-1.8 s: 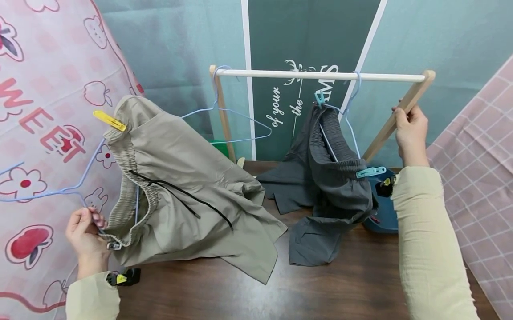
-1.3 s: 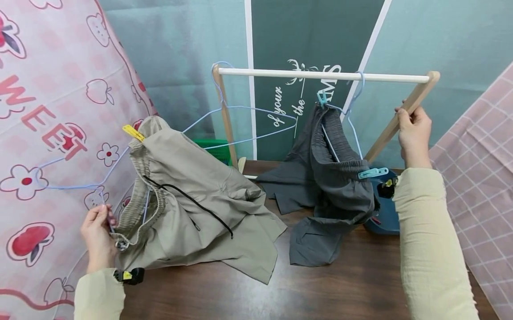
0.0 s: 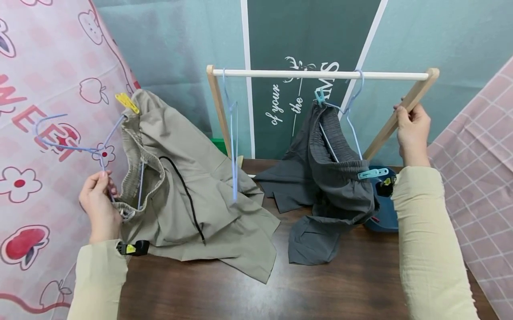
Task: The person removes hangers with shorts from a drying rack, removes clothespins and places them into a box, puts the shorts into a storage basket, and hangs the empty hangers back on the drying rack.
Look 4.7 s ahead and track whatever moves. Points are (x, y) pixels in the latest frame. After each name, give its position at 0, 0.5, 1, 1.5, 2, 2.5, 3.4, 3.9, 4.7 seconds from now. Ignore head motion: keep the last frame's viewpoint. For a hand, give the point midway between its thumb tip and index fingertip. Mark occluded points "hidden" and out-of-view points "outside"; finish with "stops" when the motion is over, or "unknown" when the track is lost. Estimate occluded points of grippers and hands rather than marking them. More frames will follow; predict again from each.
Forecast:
khaki shorts: (186, 191) (169, 163) (151, 135) (127, 120) (143, 138) (175, 162) (189, 177) (189, 182) (187, 182)
light blue wire hanger: (103, 151) (82, 118) (48, 100) (15, 70) (74, 98) (126, 128) (145, 153) (144, 161) (132, 167)
yellow clothespin: (127, 103) (100, 58) (41, 10) (59, 12) (76, 15) (161, 80) (195, 126) (198, 137) (186, 139)
white clothespin: (126, 213) (122, 187) (118, 172) (108, 153) (121, 170) (130, 193) hidden hidden hidden
left hand: (107, 171) (91, 140) (70, 125) (50, 103) (86, 123) (124, 146) (136, 163) (141, 167) (127, 174)
right hand: (409, 99) (409, 100) (410, 99) (410, 99) (410, 100) (409, 99) (410, 99) (409, 98) (435, 94)

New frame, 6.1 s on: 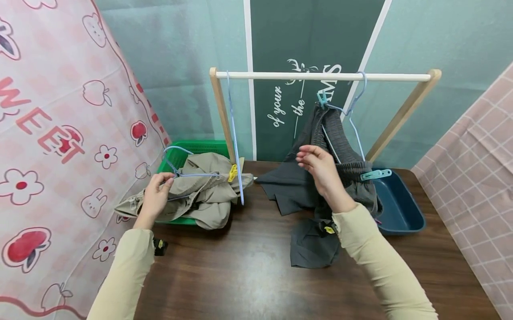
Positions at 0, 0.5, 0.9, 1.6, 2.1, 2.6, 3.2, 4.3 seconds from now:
yellow clothespin: (232, 173) (236, 175) (237, 176) (238, 179) (239, 180) (243, 179) (265, 152) (338, 97)
right hand: (307, 152) (273, 172) (251, 172) (242, 175) (247, 176) (251, 175) (276, 147) (355, 89)

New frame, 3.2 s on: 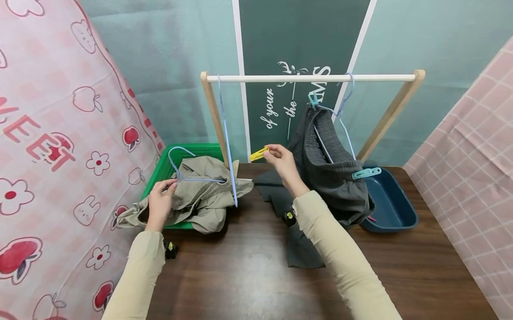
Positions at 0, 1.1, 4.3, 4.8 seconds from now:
yellow clothespin: (258, 154) (326, 98) (376, 202) (374, 200)
right hand: (269, 149) (343, 90) (388, 205) unknown

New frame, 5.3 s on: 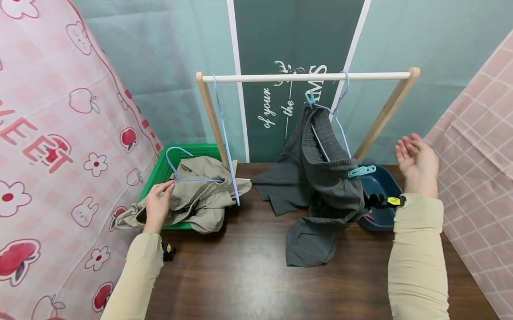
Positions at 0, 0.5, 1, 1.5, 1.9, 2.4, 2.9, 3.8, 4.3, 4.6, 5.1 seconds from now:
light blue wire hanger: (178, 180) (178, 180) (178, 179) (177, 180) (182, 181) (184, 180) (188, 174) (198, 172) (193, 170) (192, 169) (195, 165)
white clothespin: (132, 210) (132, 209) (131, 209) (130, 209) (132, 206) (132, 202) (134, 191) (140, 187) (139, 189) (138, 188) (143, 185)
left hand: (176, 183) (175, 183) (174, 183) (174, 183) (177, 184) (179, 183) (163, 176) (134, 188) (130, 195) stops
right hand: (420, 134) (412, 108) (310, 138) (262, 172) (237, 183) (236, 193) (242, 191) (247, 185) (246, 182) stops

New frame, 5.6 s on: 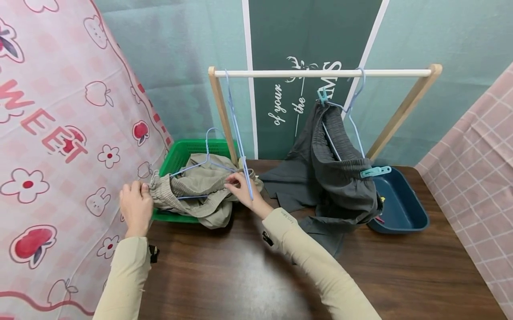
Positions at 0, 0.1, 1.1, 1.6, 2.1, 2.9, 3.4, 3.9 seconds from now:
light blue wire hanger: (208, 161) (207, 161) (224, 164) (232, 165) (239, 172) (241, 173) (229, 161) (218, 162)
white clothespin: (154, 179) (153, 179) (166, 173) (176, 168) (181, 174) (190, 172) (197, 167) (194, 155)
left hand: (144, 187) (144, 188) (156, 181) (165, 173) (169, 175) (169, 175) (159, 177) (159, 183)
right hand: (228, 184) (227, 184) (208, 178) (195, 172) (184, 172) (201, 168) (208, 161) (209, 149)

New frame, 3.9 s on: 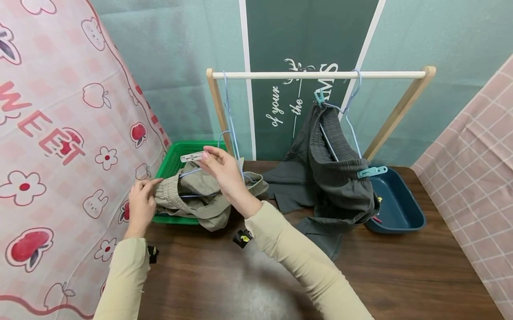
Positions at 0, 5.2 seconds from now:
light blue wire hanger: (216, 164) (201, 168)
left hand: (157, 185) (176, 190)

